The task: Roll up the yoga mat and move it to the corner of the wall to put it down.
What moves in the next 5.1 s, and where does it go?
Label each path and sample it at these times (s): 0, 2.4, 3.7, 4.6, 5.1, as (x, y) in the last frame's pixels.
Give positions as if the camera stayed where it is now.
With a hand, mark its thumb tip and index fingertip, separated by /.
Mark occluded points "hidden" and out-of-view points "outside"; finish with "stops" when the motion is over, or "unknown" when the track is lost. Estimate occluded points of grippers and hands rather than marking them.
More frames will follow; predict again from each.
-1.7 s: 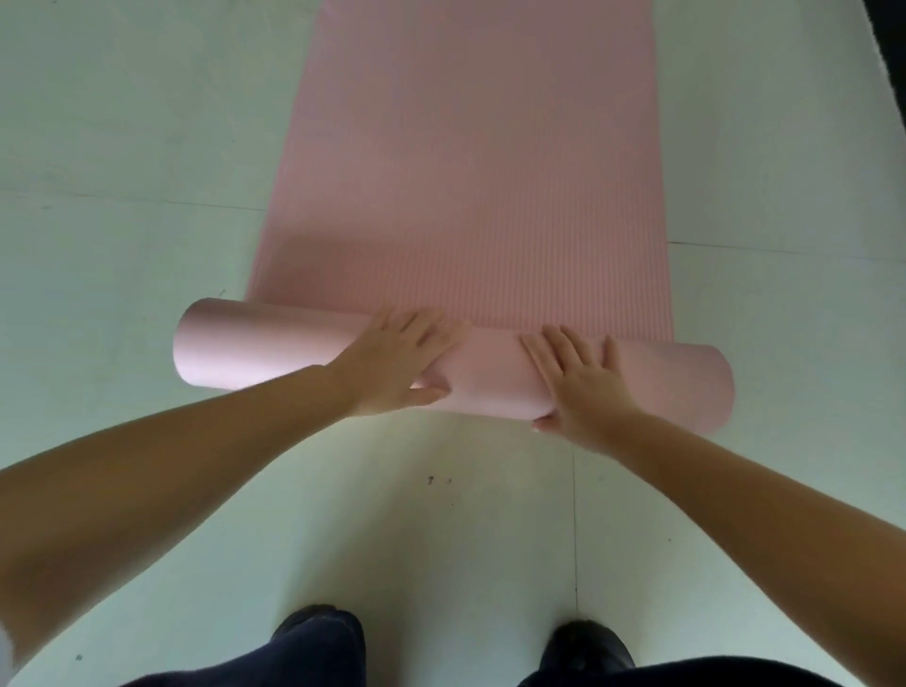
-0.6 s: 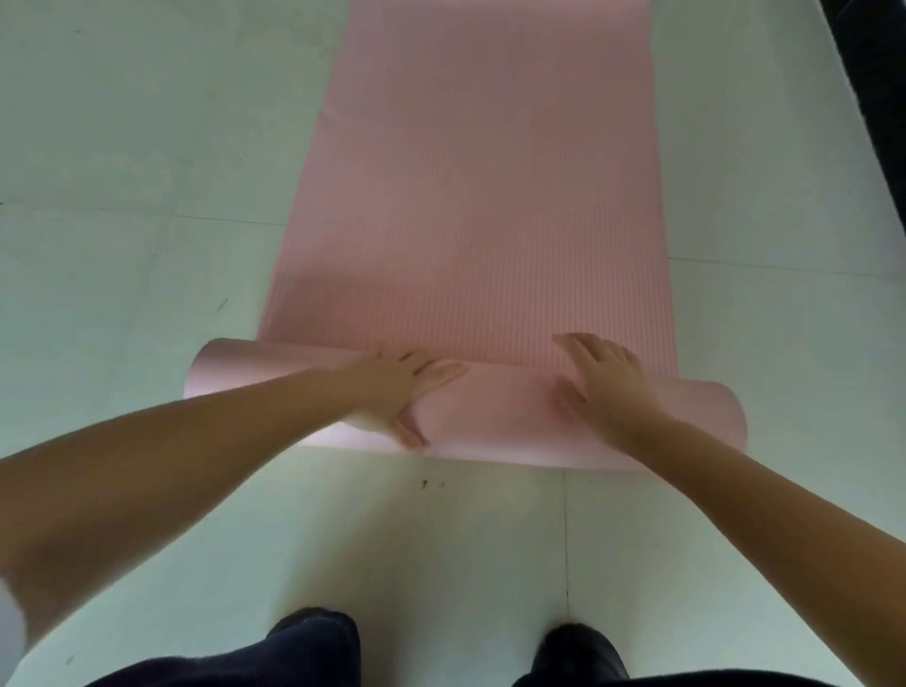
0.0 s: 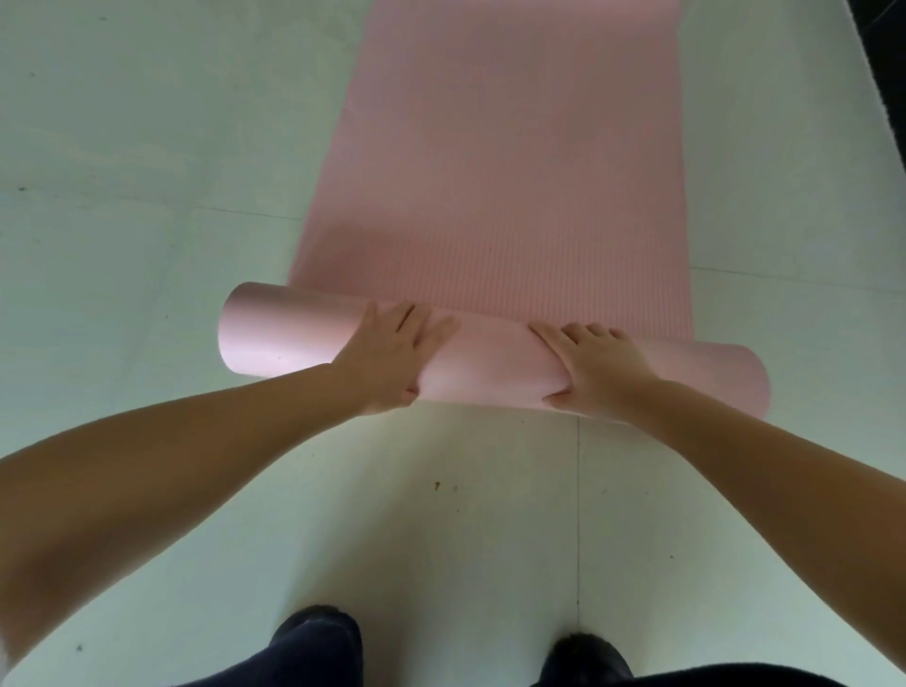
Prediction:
pink yoga mat: (498, 269) (489, 363) (491, 388) (498, 346) (491, 383)
left hand: (424, 383)/(453, 305) (413, 459)/(437, 379) (444, 546)/(487, 445) (453, 448)/(481, 346) (394, 498)/(453, 399)
right hand: (540, 391)/(532, 315) (535, 460)/(529, 413) (516, 516)/(488, 431) (522, 457)/(519, 341) (525, 491)/(505, 381)

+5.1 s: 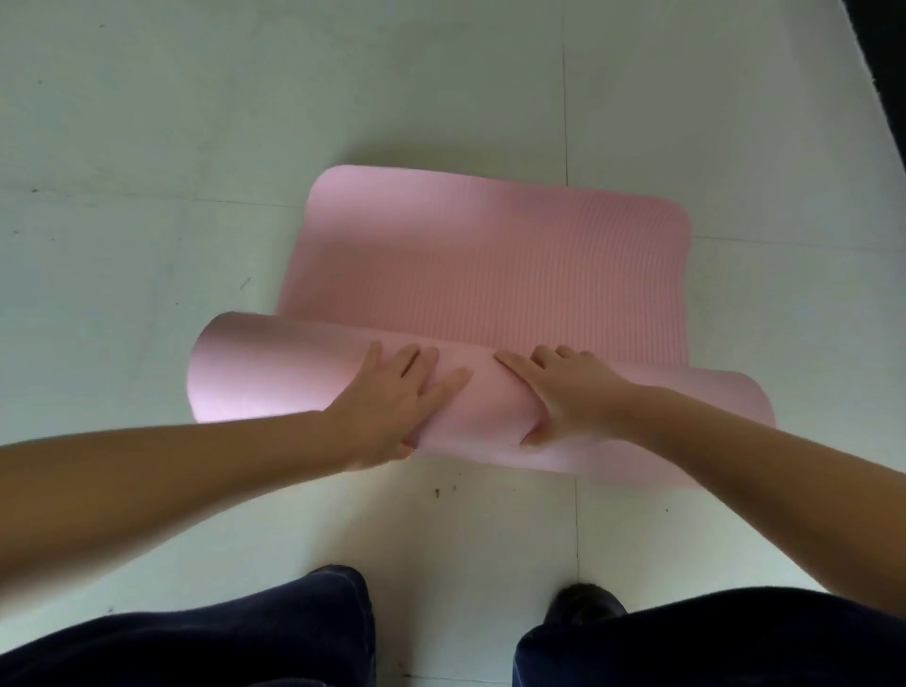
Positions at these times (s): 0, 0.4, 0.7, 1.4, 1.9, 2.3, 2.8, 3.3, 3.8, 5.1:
pink yoga mat: (484, 347) (475, 382) (478, 360) (479, 345) (479, 362) (481, 307) (493, 266) (498, 182) hidden hidden
left hand: (397, 459)/(448, 363) (415, 459)/(457, 361) (414, 399)/(440, 315) (418, 413)/(458, 319) (420, 390)/(464, 302) (410, 245)/(401, 215) (273, 233)/(266, 250) (298, 154)/(272, 134) unknown
right hand: (520, 446)/(498, 346) (523, 452)/(497, 363) (520, 386)/(499, 328) (516, 399)/(487, 303) (515, 385)/(502, 307) (510, 389)/(488, 329) (511, 270)/(486, 217) (506, 241)/(518, 183) unknown

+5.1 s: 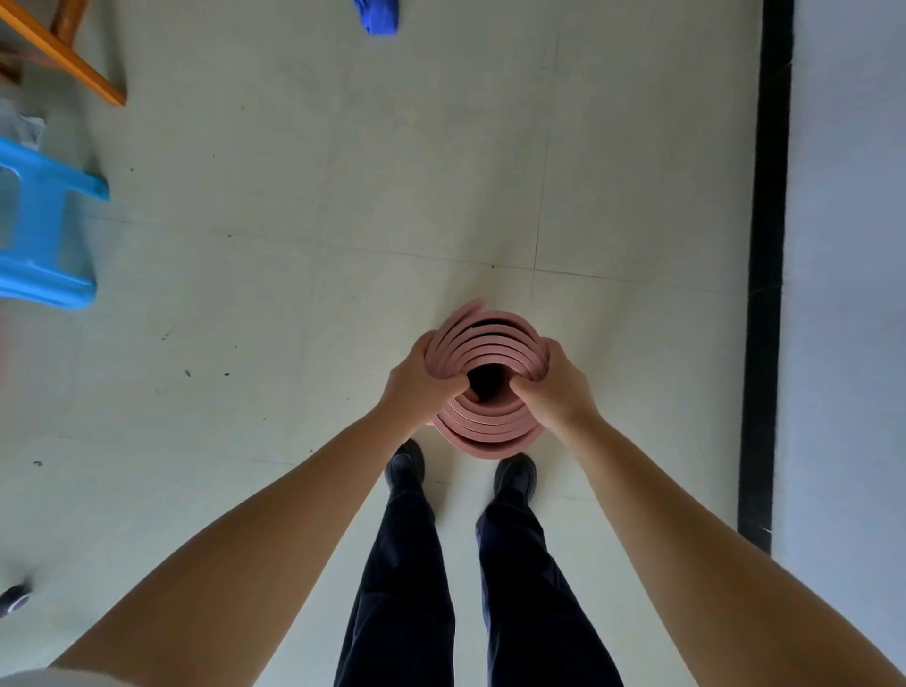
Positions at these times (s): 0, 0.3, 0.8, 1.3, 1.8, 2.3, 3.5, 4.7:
pink yoga mat: (487, 380) (534, 413) (587, 565) outside outside outside outside outside
left hand: (466, 380)/(452, 335) (523, 433)/(500, 371) (595, 643)/(605, 550) outside outside outside outside outside
right hand: (518, 378)/(526, 351) (590, 438)/(598, 392) outside/(695, 647) outside outside outside outside outside

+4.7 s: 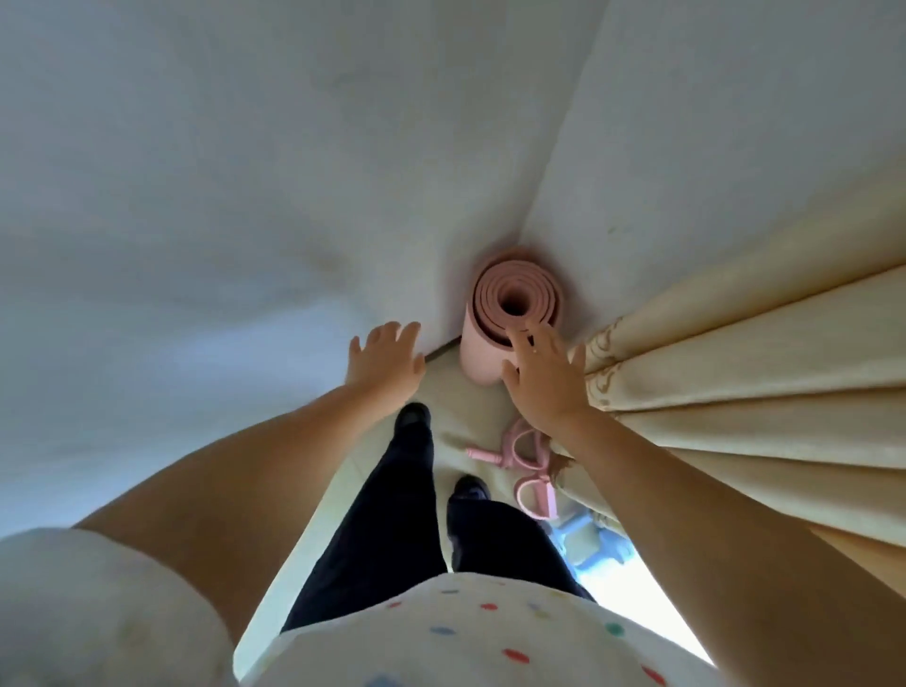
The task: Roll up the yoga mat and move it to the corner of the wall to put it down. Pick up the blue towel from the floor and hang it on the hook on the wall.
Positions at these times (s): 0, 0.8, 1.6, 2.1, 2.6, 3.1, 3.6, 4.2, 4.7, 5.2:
left hand: (417, 351)/(413, 319) outside outside outside outside unknown
right hand: (508, 359)/(510, 322) outside outside outside outside outside outside outside outside outside

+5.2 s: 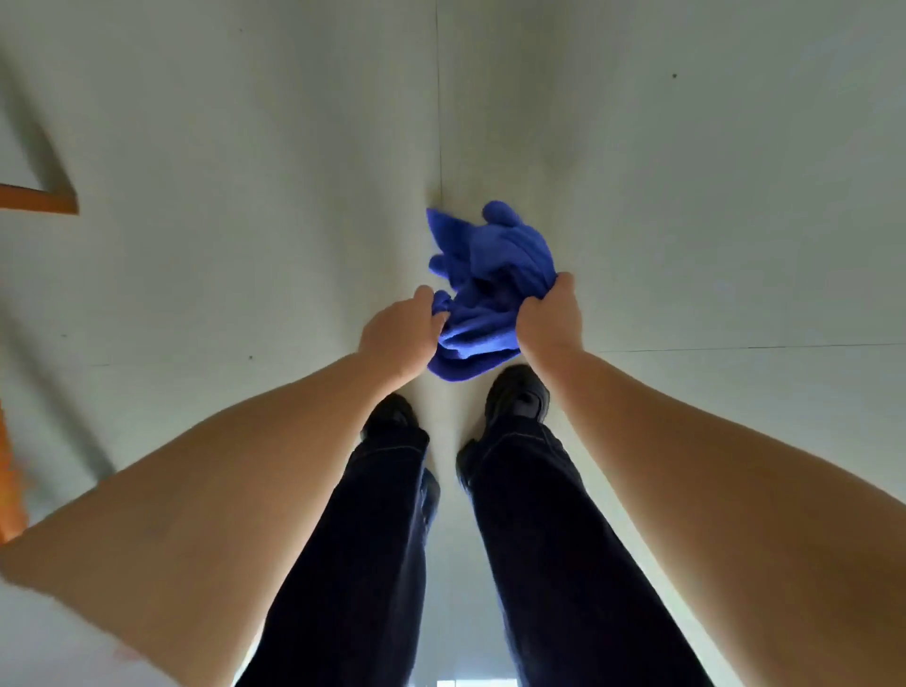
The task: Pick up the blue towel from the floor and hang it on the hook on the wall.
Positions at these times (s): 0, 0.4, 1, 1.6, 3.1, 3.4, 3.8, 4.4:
blue towel: (488, 290) (610, 289) hidden hidden outside outside outside hidden
left hand: (439, 303)/(427, 305) outside/(290, 6) unknown
right hand: (542, 308)/(538, 287) (818, 331)/(825, 317) unknown

